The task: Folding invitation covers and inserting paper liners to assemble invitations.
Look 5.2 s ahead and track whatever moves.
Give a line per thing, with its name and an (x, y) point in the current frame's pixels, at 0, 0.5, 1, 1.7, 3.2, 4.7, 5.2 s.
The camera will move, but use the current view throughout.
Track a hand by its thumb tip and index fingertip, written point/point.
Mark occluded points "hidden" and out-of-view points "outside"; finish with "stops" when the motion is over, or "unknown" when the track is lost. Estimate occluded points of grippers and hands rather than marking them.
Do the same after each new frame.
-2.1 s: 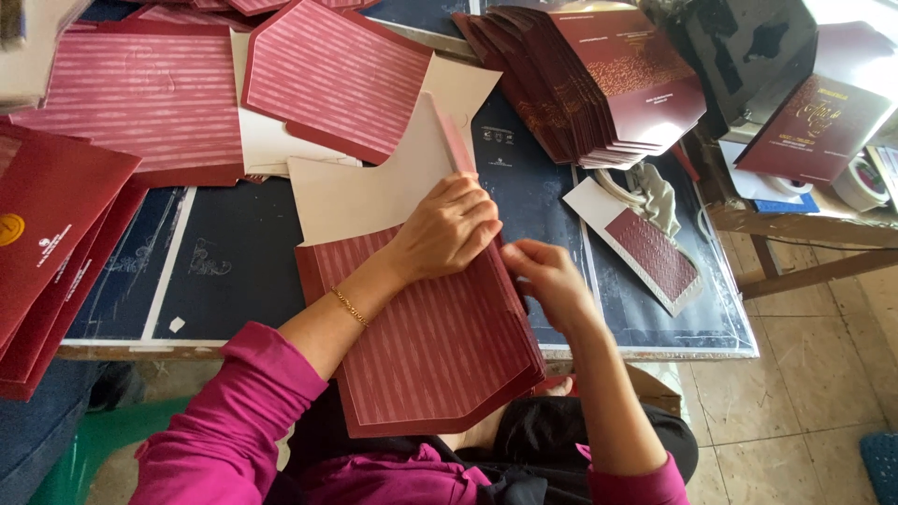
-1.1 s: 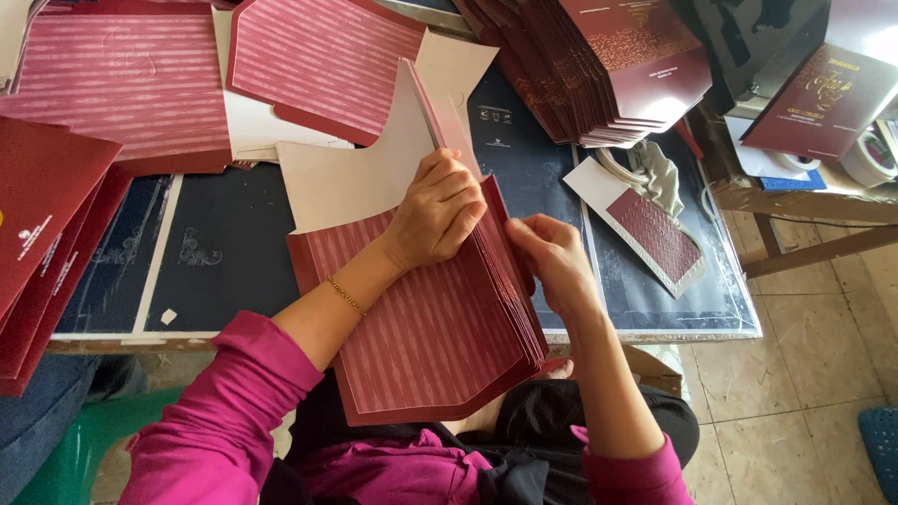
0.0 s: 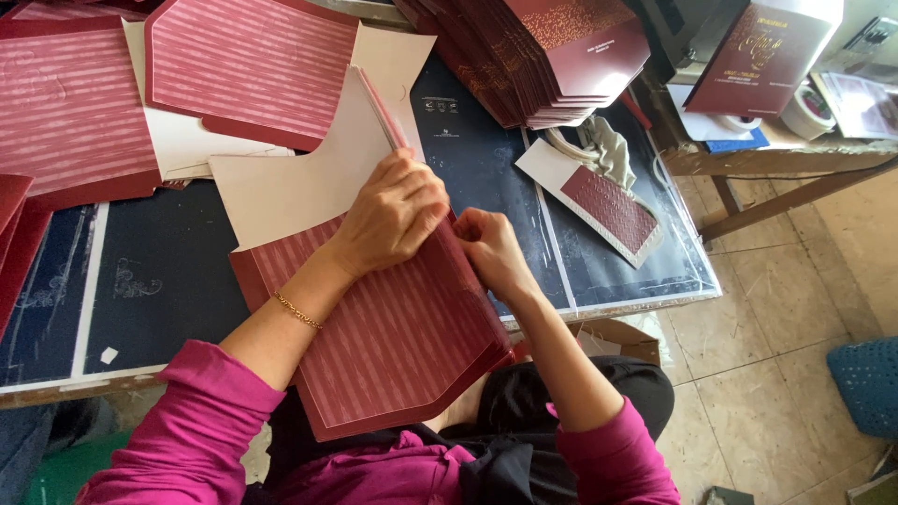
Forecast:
stack of maroon invitation covers: (365, 274) (357, 270) (355, 274) (414, 174) (387, 302) (407, 286) (391, 299)
left hand: (449, 204)/(444, 203) (409, 190)/(416, 204) (429, 201)/(431, 205) (475, 122)/(445, 96) (452, 212)/(449, 207) (425, 182)/(416, 187) (413, 179)/(406, 193)
right hand: (439, 238)/(448, 241) (455, 251)/(459, 233) (431, 236)/(437, 244) (541, 170)/(537, 129) (441, 253)/(454, 243) (460, 237)/(462, 211) (454, 214)/(460, 221)

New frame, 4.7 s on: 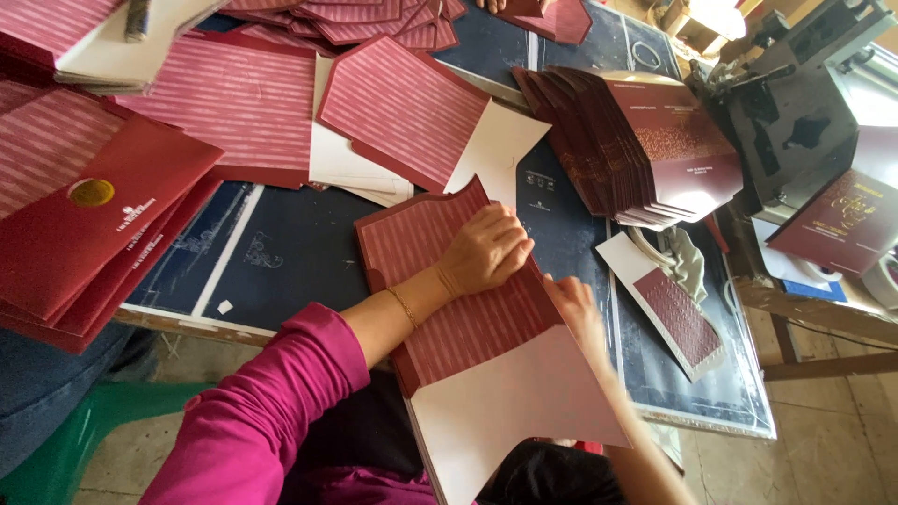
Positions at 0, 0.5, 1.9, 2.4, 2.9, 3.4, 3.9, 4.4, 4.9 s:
right hand: (540, 300)/(548, 277) (544, 278)/(546, 286) (549, 302)/(549, 287) (554, 281)/(556, 294) (525, 296)/(541, 294) (563, 273)/(546, 289) (546, 288)/(549, 284) (547, 277)/(547, 286) (543, 287)/(545, 283)

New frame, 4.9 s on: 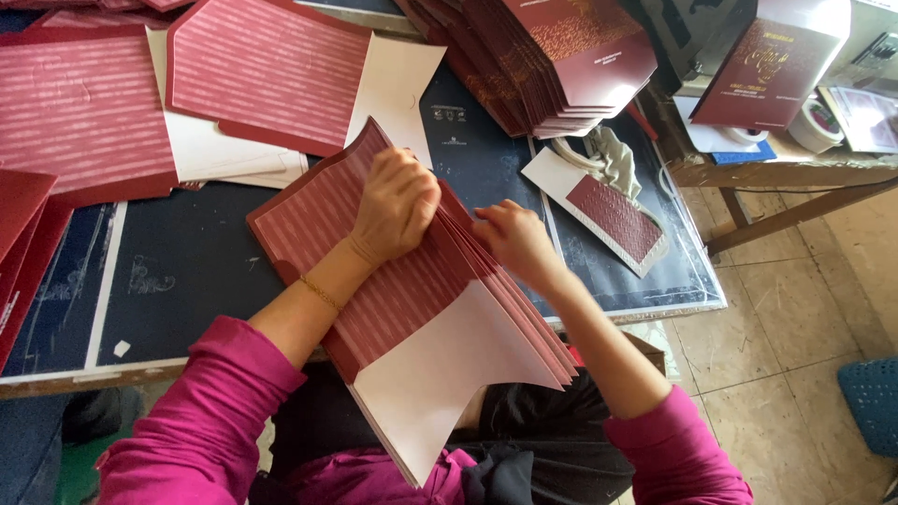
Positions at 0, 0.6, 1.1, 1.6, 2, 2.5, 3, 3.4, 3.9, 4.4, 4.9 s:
left hand: (435, 189)/(434, 195) (431, 190)/(428, 202) (433, 190)/(429, 200) (431, 190)/(428, 200) (439, 191)/(436, 200) (455, 196)/(448, 198) (442, 195)/(437, 199) (449, 188)/(441, 192) (430, 183)/(428, 198) stops
right hand: (472, 229)/(475, 225) (475, 225)/(482, 223) (466, 220)/(473, 226) (487, 191)/(473, 210) (457, 223)/(470, 222) (474, 213)/(466, 230) (460, 232)/(470, 234) (471, 205)/(463, 225) (476, 223)/(477, 221) (481, 207)/(474, 220) (482, 208)/(473, 219)

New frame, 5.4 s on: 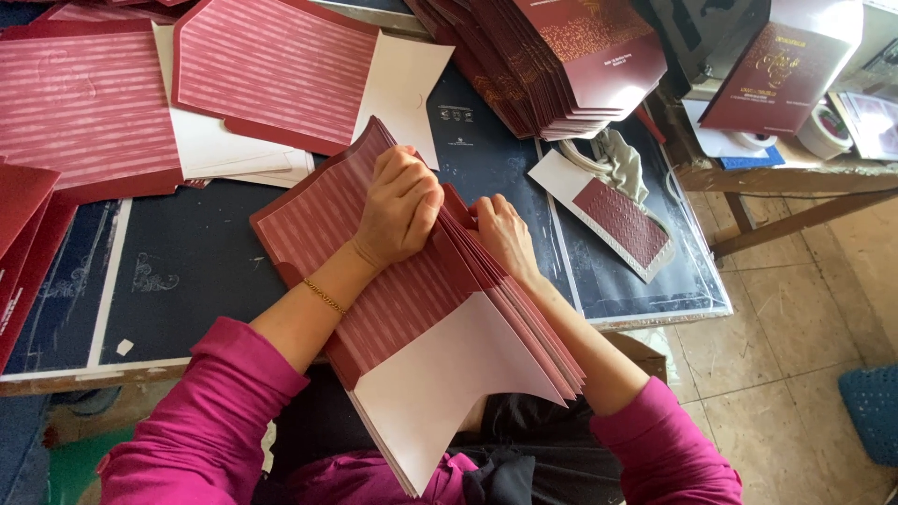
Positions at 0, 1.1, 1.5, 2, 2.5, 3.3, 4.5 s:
left hand: (438, 193)/(438, 202) (453, 190)/(448, 199) (440, 192)/(437, 202) (440, 190)/(437, 201) (438, 195)/(439, 204) (447, 191)/(442, 200) (462, 195)/(452, 198)
right hand: (472, 234)/(475, 216) (478, 216)/(465, 228) (479, 216)/(485, 222) (492, 204)/(485, 216) (465, 226)/(480, 228) (462, 230)/(478, 225) (484, 195)/(481, 219)

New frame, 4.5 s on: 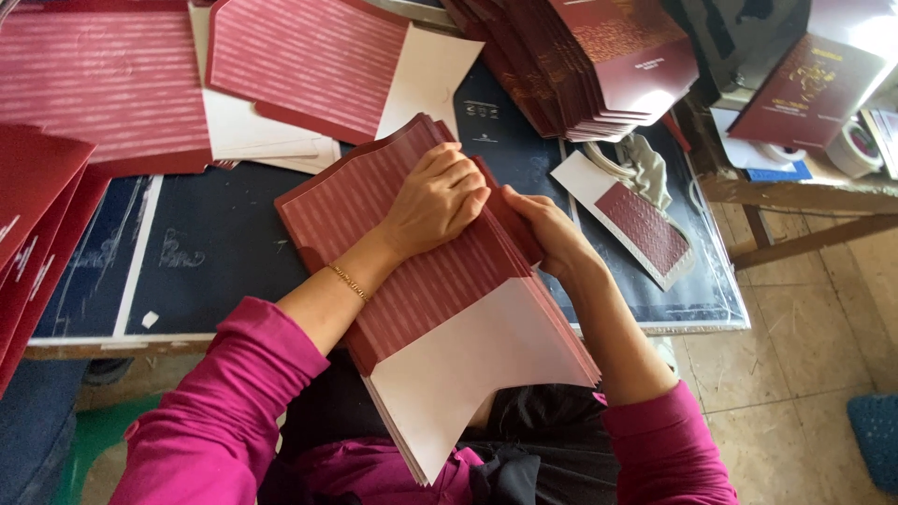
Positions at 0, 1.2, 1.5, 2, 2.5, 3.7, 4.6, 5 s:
stack of maroon invitation covers: (432, 295) (436, 292) (433, 290) (431, 293) (432, 291) (433, 294) (427, 299) (511, 160)
left hand: (490, 187)/(479, 190) (491, 183)/(485, 188) (475, 182)/(472, 190) (484, 182)/(483, 186) (486, 182)/(482, 185) (488, 181)/(489, 175) (509, 207)/(490, 191) (528, 89)/(510, 9)
right hand: (510, 190)/(504, 214) (517, 194)/(509, 208) (509, 194)/(505, 220) (487, 210)/(493, 215) (517, 199)/(504, 212) (495, 208)/(496, 222) (489, 239)/(495, 237) (601, 118)/(602, 94)

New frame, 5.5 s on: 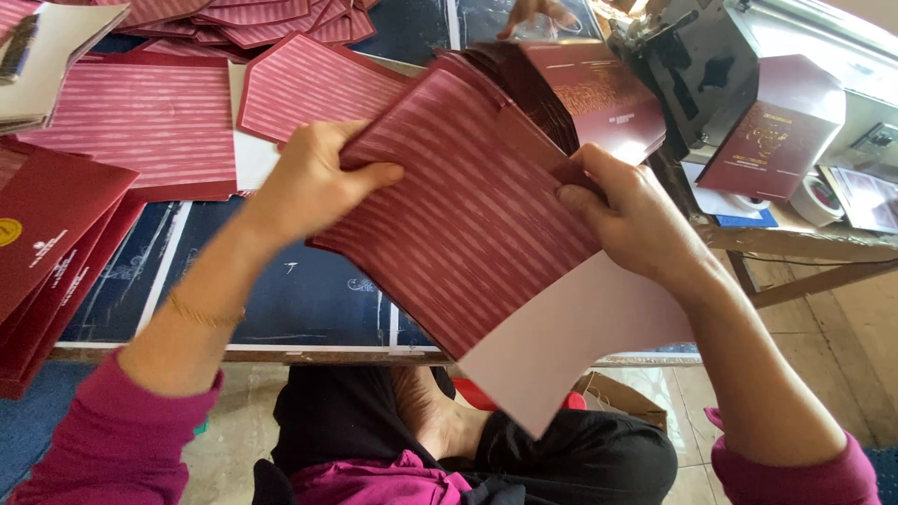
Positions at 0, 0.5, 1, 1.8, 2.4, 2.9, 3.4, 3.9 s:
stack of maroon invitation covers: (491, 245) (480, 291) (432, 312) (293, 290) outside (600, 114) (595, 108) (590, 108)
left hand: (396, 170)/(407, 138) (419, 223)/(420, 172) (238, 343)/(306, 264) (205, 269)/(212, 321) (565, 19)/outside (547, 122)/(569, 118) (555, 117)/(572, 111) (370, 180)/(363, 156)
right hand: (570, 194)/(560, 183) (552, 227)/(539, 205) (542, 275)/(534, 261) (452, 232)/(437, 229) (463, 254)/(464, 236) (466, 238)/(467, 218) (466, 246)/(462, 230) (480, 241)/(476, 225)

